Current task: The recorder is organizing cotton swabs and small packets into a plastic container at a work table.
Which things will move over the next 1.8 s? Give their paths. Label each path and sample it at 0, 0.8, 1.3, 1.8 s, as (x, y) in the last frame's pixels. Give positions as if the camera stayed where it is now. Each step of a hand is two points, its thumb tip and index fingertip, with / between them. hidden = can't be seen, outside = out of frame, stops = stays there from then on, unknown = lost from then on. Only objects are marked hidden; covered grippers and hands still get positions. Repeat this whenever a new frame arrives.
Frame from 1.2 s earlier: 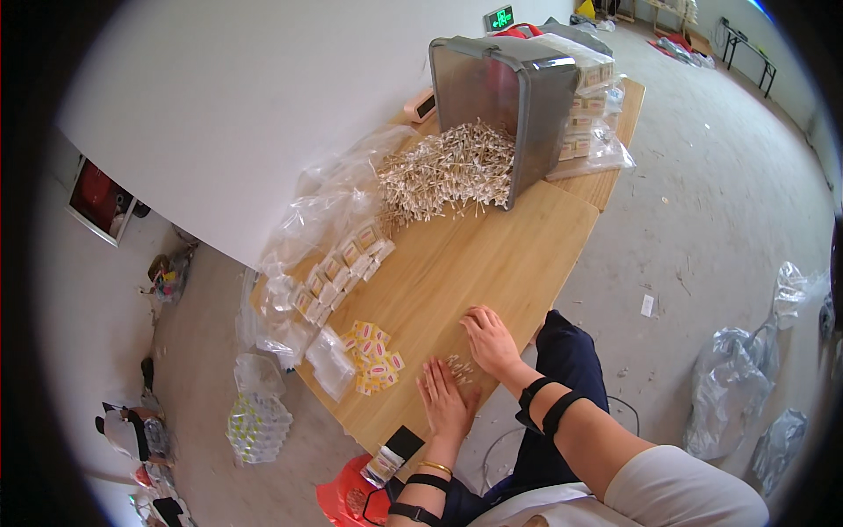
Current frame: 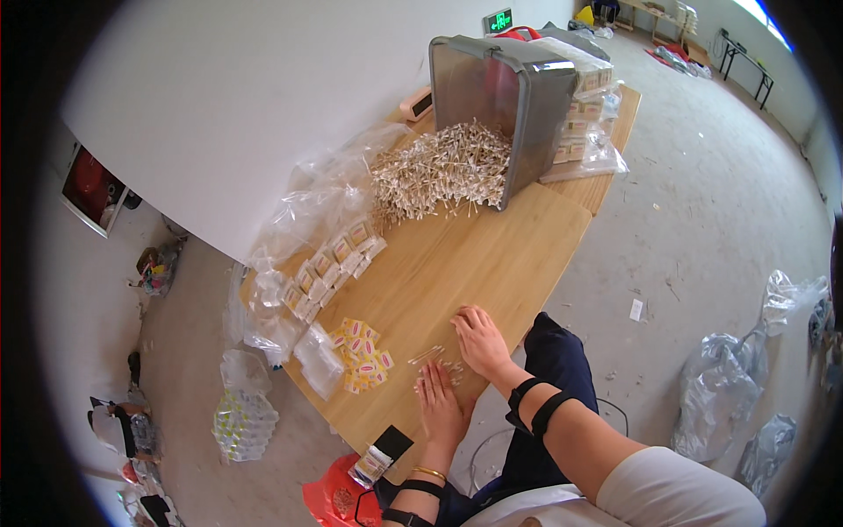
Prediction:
left hand: (474, 394)/(436, 364) (467, 372)/(423, 348) (465, 373)/(424, 349) (460, 386)/(428, 355)

